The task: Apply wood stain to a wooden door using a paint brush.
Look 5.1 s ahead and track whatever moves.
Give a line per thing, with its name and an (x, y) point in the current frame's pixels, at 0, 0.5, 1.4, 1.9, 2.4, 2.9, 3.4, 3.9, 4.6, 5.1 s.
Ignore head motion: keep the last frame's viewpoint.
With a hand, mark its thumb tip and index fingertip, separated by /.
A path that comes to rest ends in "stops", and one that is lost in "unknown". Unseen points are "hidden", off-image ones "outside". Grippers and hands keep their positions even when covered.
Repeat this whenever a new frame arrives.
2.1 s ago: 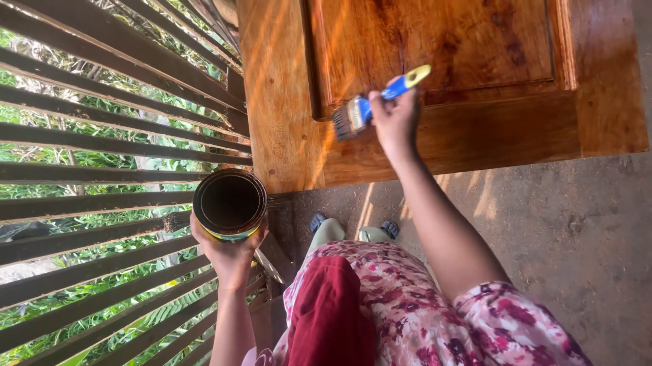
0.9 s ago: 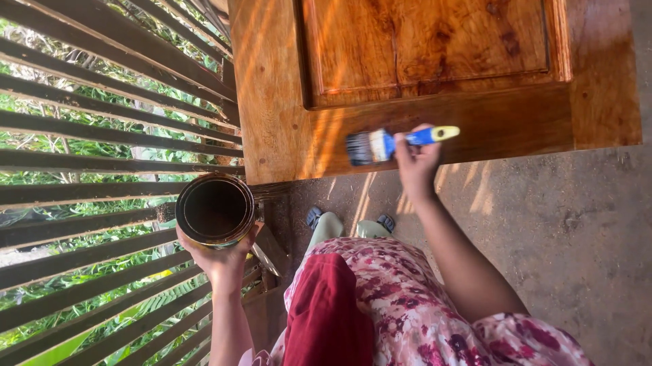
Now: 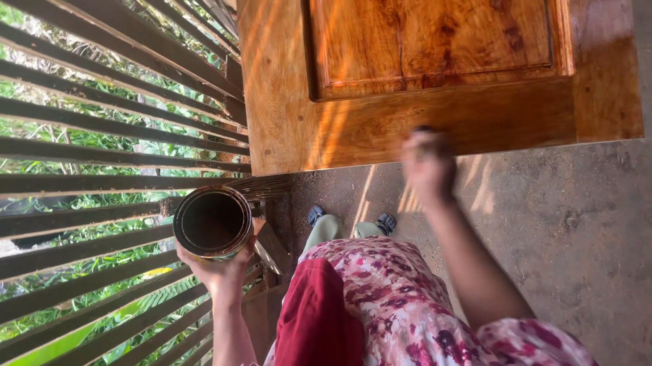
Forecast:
blue and yellow paint brush: (424, 143) (471, 127) (554, 156) (601, 157) (625, 145) outside outside outside outside (415, 155)
open can of wood stain: (213, 224) (220, 206) (254, 201) (270, 197) (323, 197) (324, 206) (329, 209) (334, 214) (326, 225) (310, 244)
left hand: (254, 231)/(179, 222) (263, 221)/(189, 197) (301, 220)/(225, 186) (312, 212)/(240, 186) (355, 214)/(295, 186) (350, 222)/(302, 208) (358, 223)/(308, 208) (362, 226)/(316, 213) (357, 240)/(300, 222) (341, 263)/(277, 248)
right hand: (409, 146)/(408, 147) (472, 123)/(484, 118) (570, 151)/(579, 151) (595, 149)/(602, 153) (640, 138)/(651, 137) outside outside outside outside (414, 151)/(420, 151)

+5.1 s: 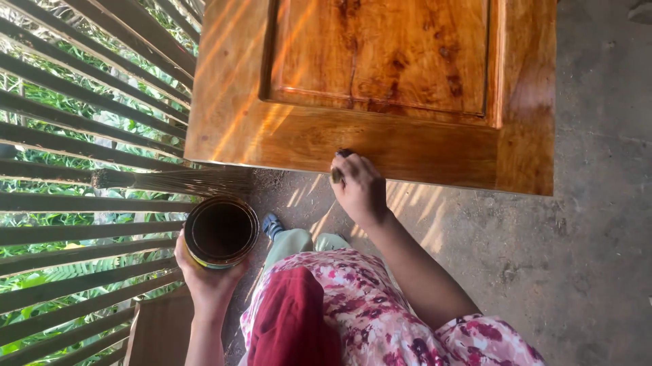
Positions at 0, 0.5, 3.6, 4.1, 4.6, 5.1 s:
blue and yellow paint brush: (340, 166) (287, 151) outside (349, 129) (240, 212) (202, 192)
open can of wood stain: (221, 233) (203, 218) hidden (304, 190) (251, 216) (221, 203)
left hand: (249, 259)/(185, 230) (222, 244)/(164, 208) unknown
right hand: (340, 163)/(344, 163) (278, 152)/(282, 151) outside (356, 122)/(355, 109) (237, 220)/(228, 214) (206, 205)/(200, 194)

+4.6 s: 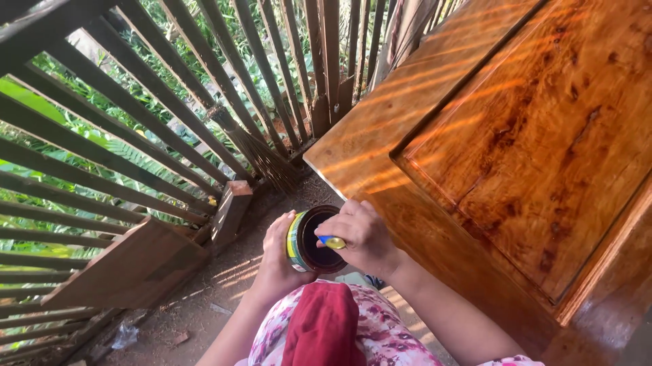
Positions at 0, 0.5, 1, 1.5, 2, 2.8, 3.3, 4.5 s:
blue and yellow paint brush: (328, 240) (321, 207) (314, 211) (287, 204) (369, 149) (423, 91) (311, 185) (366, 173)
open can of wood stain: (318, 240) (301, 210) (291, 206) (291, 204) (273, 181) (224, 212) (207, 218) (201, 217)
left hand: (316, 272)/(292, 216) (297, 241)/(272, 187) (299, 226)/(260, 180) (287, 234)/(262, 182) (283, 217)/(246, 167) (253, 232)/(196, 207) (240, 235)/(183, 212) (233, 241)/(177, 215)
right hand: (320, 243)/(320, 235) (314, 218)/(319, 208) (306, 220)/(318, 206) (289, 209)/(293, 199) (383, 137)/(384, 136) (412, 92)/(418, 93) (315, 184)/(315, 178) (366, 181)/(367, 179)

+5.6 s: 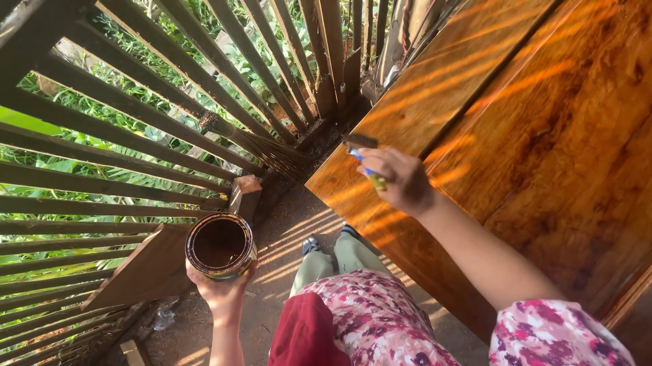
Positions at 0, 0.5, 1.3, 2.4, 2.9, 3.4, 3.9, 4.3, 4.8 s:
blue and yellow paint brush: (366, 161) (342, 210) (411, 176) (431, 138) (463, 42) (472, 32) (419, 100) (436, 147) (380, 169)
open can of wood stain: (220, 246) (231, 229) (261, 209) (267, 210) (284, 206) (304, 195) (306, 190) (331, 176) (343, 173)
left hand: (255, 266)/(193, 248) (269, 246)/(203, 228) (299, 237)/(236, 199) (290, 237)/(242, 203) (321, 225)/(271, 187) (314, 201)/(297, 171) (334, 214)/(292, 174) (345, 204)/(292, 159) (363, 201)/(310, 154)
right hand: (367, 159)/(372, 158) (345, 215)/(345, 208) (410, 180)/(415, 177) (436, 136)/(436, 138) (456, 68)/(457, 82) (469, 33)/(473, 34) (417, 102)/(416, 105) (440, 151)/(440, 138) (374, 185)/(384, 165)

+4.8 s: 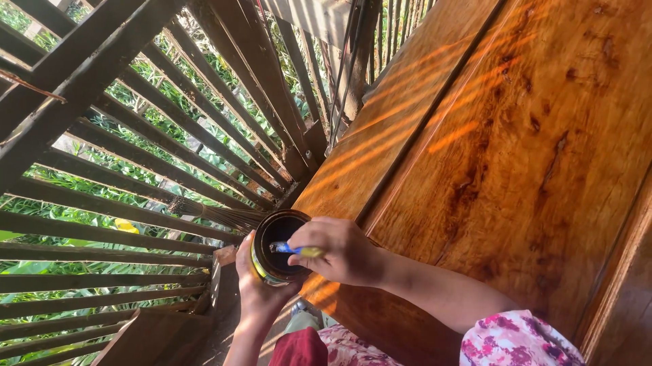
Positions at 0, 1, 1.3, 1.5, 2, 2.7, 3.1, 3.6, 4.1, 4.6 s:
blue and yellow paint brush: (292, 249) (319, 239) (340, 236) (381, 179) (450, 134) (434, 121) (415, 101) (384, 136) (364, 133) (370, 126)
open can of wood stain: (282, 248) (312, 216) (316, 215) (305, 211) (272, 222) (244, 253) (238, 257) (240, 254) (226, 266) (206, 280)
left hand: (304, 272)/(249, 235) (319, 250)/(277, 198) (317, 249)/(284, 197) (316, 248)/(274, 195) (301, 250)/(250, 209) (278, 281)/(211, 247) (273, 286)/(209, 250) (278, 280)/(212, 246) (261, 293)/(195, 262) (243, 296)/(178, 272)
right hand: (289, 263)/(294, 245) (312, 249)/(318, 230) (337, 246)/(342, 230) (392, 175)/(389, 173) (479, 132)/(458, 138) (441, 105)/(445, 105) (420, 100)/(420, 103) (389, 129)/(390, 134) (365, 153)/(370, 158) (371, 125)/(371, 125)

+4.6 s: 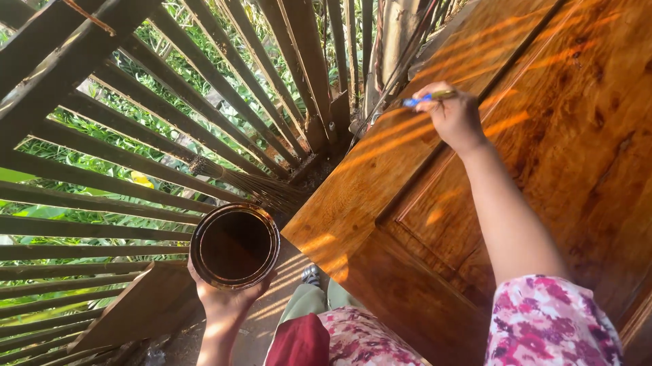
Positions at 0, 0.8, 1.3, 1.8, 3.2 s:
blue and yellow paint brush: (420, 101) (469, 116) (424, 192) (468, 159) (454, 229)
left hand: (270, 267)/(207, 236) (265, 273)/(205, 233) (264, 276)/(211, 225) (256, 281)/(214, 233) (275, 275)/(250, 224)
right hand: (422, 99)/(422, 99) (462, 124)/(463, 124) (432, 191)/(432, 188) (471, 154)/(472, 156) (462, 221)/(467, 227)

